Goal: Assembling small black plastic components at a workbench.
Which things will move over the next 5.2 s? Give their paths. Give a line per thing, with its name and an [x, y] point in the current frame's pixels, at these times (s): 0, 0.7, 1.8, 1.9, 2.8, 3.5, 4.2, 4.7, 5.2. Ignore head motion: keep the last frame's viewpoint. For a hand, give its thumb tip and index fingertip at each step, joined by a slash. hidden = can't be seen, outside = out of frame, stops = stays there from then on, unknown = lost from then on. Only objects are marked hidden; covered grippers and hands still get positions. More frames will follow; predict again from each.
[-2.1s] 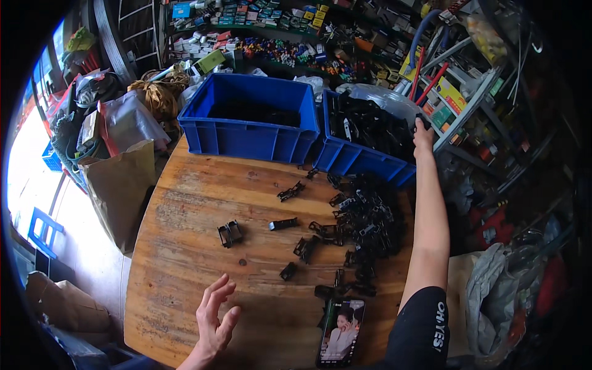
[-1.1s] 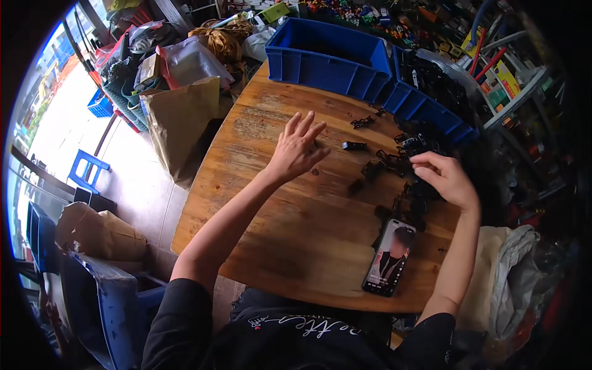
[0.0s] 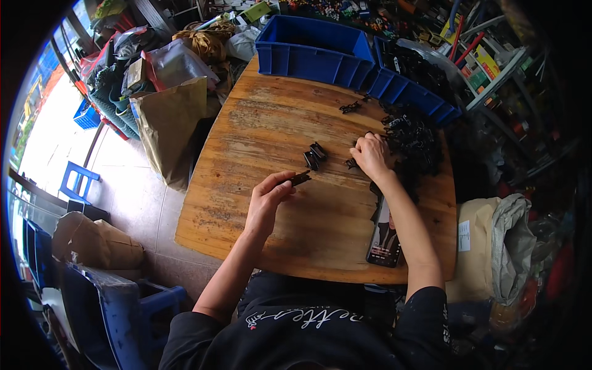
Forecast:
black plastic bar with shiny end: [297, 179] [311, 191] [312, 195] [310, 199] [292, 196] [285, 200] [283, 190] [276, 188] [271, 185]
black rectangular plastic frame: [311, 161] [311, 161] [336, 187] [332, 194] [301, 199] hidden hidden hidden hidden
black rectangular plastic frame: hidden hidden hidden hidden hidden hidden [374, 141] [374, 141] [309, 203]
black plastic clip: [359, 148] [324, 189] hidden hidden hidden hidden hidden hidden hidden
left hand: [287, 183]/[290, 175] [302, 197]/[307, 181] [297, 197]/[306, 185] [302, 200]/[311, 189] [281, 191]/[290, 185] [289, 197]/[295, 190] [283, 191]/[287, 181] [272, 187]/[276, 178] [266, 183]/[269, 175]
right hand: [353, 148]/[361, 149] [330, 185]/[335, 184] [326, 205]/[343, 167] [323, 209]/[335, 177] [311, 199]/[313, 192] [313, 205]/[312, 192] [384, 136]/[381, 130] [359, 161]/[362, 157] [324, 197]/[314, 194]

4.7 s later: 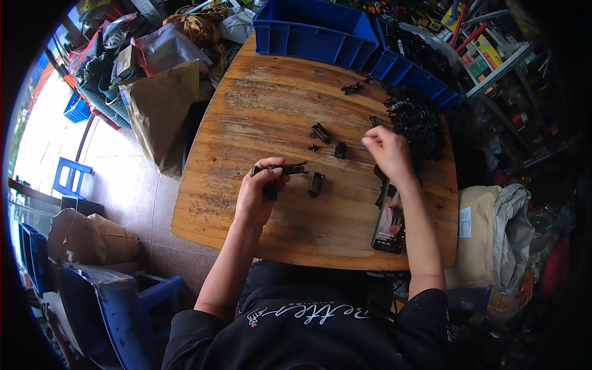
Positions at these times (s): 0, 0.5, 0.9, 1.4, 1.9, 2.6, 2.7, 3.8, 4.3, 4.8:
black plastic bar with shiny end: [280, 170] [275, 168] [276, 166] [282, 166] [304, 183] [296, 188] [296, 187] [267, 177] [271, 180] [281, 183]
black rectangular plastic frame: [321, 133] [321, 133] [321, 133] [321, 133] [321, 133] [321, 133] [321, 133] [321, 133] [329, 141] [312, 198]
black rectangular plastic frame: [316, 183] [315, 187] [315, 187] [317, 196] [327, 193] [314, 194] [314, 193] hidden hidden hidden
left hand: [276, 170]/[280, 161] [269, 166]/[272, 157] [268, 165]/[272, 155] [281, 171]/[284, 157] [309, 194]/[312, 172] [305, 191]/[305, 175] [303, 190]/[305, 174] [254, 158]/[266, 157] [257, 161]/[268, 161] [270, 163]/[275, 160]
right hand: [365, 144]/[368, 140] [330, 180]/[320, 177] [327, 186]/[313, 184] [329, 202]/[322, 191] [338, 189]/[333, 193] [324, 196]/[321, 192] [323, 195]/[320, 192] [343, 123]/[338, 120] [338, 150]/[335, 141] [381, 120]/[372, 113]

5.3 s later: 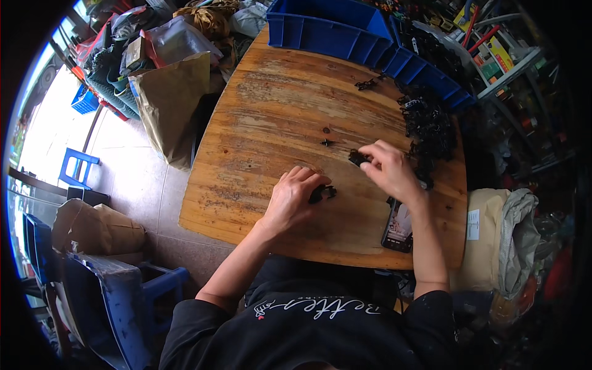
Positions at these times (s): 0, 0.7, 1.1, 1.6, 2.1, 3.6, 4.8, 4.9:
black plastic bar with shiny end: [315, 194] [321, 206] [320, 202] [309, 187] [302, 181] [290, 185] stops
black rectangular plastic frame: [329, 192] [337, 193] [339, 192] [340, 193] [333, 198] [310, 222] stops
black plastic clip: [358, 157] [356, 189] [346, 191] hidden hidden hidden hidden hidden
black plastic clip: [366, 84] [366, 84] [366, 84] [366, 84] [366, 84] [366, 84] [378, 101] [384, 109]
left hand: [322, 195]/[327, 182] [327, 215]/[328, 205] [326, 213]/[328, 204] [317, 197]/[320, 187] [315, 190]/[316, 181] [303, 187]/[302, 179] stops
right hand: [365, 165]/[364, 152] [357, 201]/[363, 187] [346, 203]/[352, 192] [344, 200]/[349, 183] [335, 205]/[339, 191] [423, 105]/[420, 103] [367, 108]/[374, 97] [381, 117]/[385, 107]

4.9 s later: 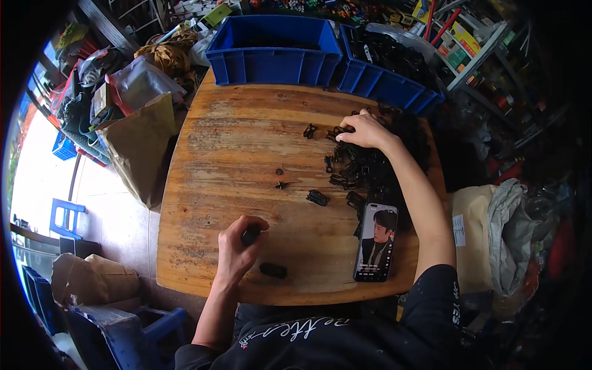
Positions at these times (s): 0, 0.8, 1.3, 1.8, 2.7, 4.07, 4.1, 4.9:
black plastic bar with shiny end: [250, 235] [248, 229] [249, 226] [249, 230] [254, 230] [242, 219] [240, 218] [272, 244]
left hand: [263, 234]/[262, 225] [262, 230]/[260, 222] [262, 230]/[261, 221] [263, 231]/[262, 223] [267, 230]/[264, 225] [209, 204]/[243, 192] [208, 207]/[240, 194] [274, 241]/[282, 216]
right hand: [340, 139]/[345, 127] [335, 163]/[339, 138] [367, 164]/[369, 142] [433, 155]/[431, 151] [403, 116]/[406, 113] [365, 182]/[363, 173] [366, 182]/[366, 172] [277, 270]/[286, 232]

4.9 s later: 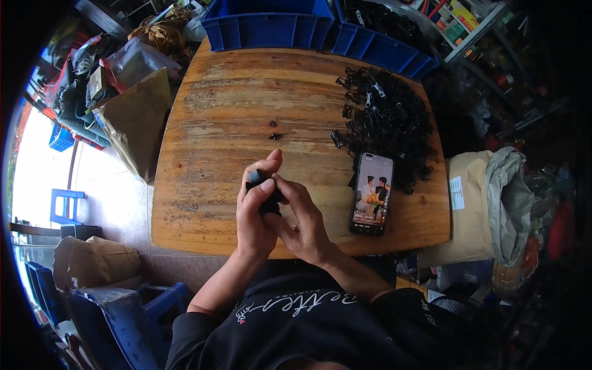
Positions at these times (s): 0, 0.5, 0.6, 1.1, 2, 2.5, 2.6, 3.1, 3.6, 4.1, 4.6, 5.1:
black plastic bar with shiny end: [264, 190] [348, 63] [366, 27] [402, 17] hidden hidden hidden hidden hidden hidden hidden hidden
smartphone: [372, 193] [372, 193] [372, 193] [372, 193] [372, 193] [372, 193] [372, 193] [372, 193] [372, 193] [372, 193] [372, 193] [400, 187]
left hand: [264, 184]/[273, 162] [261, 139]/[255, 115] [247, 139]/[241, 124] [241, 145]/[237, 134] [245, 135]/[249, 132] [265, 139]/[275, 135] [290, 156]/[312, 154] unknown
right hand: [269, 220]/[277, 177] [356, 70]/[349, 60] [370, 36]/[371, 31] [397, 13]/[403, 13] [287, 135]/[280, 131] [315, 146]/[315, 141] [322, 166]/[317, 158] [413, 164]/[409, 159] [432, 146]/[429, 138] [409, 134]/[409, 129] [337, 231]/[388, 199] [397, 225]/[428, 196]

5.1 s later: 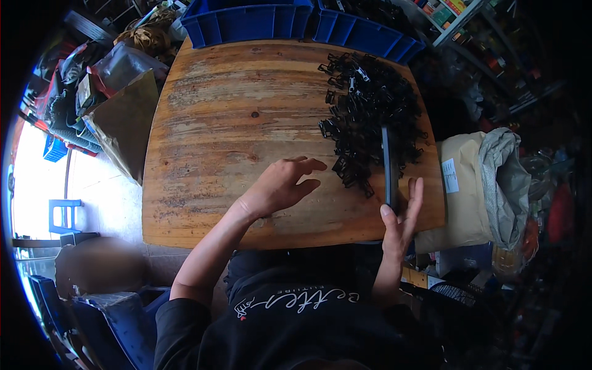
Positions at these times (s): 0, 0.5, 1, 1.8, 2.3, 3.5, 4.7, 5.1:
smartphone: [388, 169] [384, 171] [361, 186] stops
left hand: [316, 185]/[323, 168] [357, 215]/[372, 201] [312, 208]/[321, 196] [312, 214]/[324, 203] [316, 216]/[326, 206] [315, 223]/[325, 211] [212, 197]/[214, 192] [214, 199]/[215, 194]
right hand: [387, 208]/[419, 178] [378, 209]/[410, 180] [342, 216]/[381, 191] [398, 140]/[409, 124] [365, 112]/[365, 99] [363, 60]/[366, 56] [258, 220]/[251, 206] [260, 220]/[252, 207]

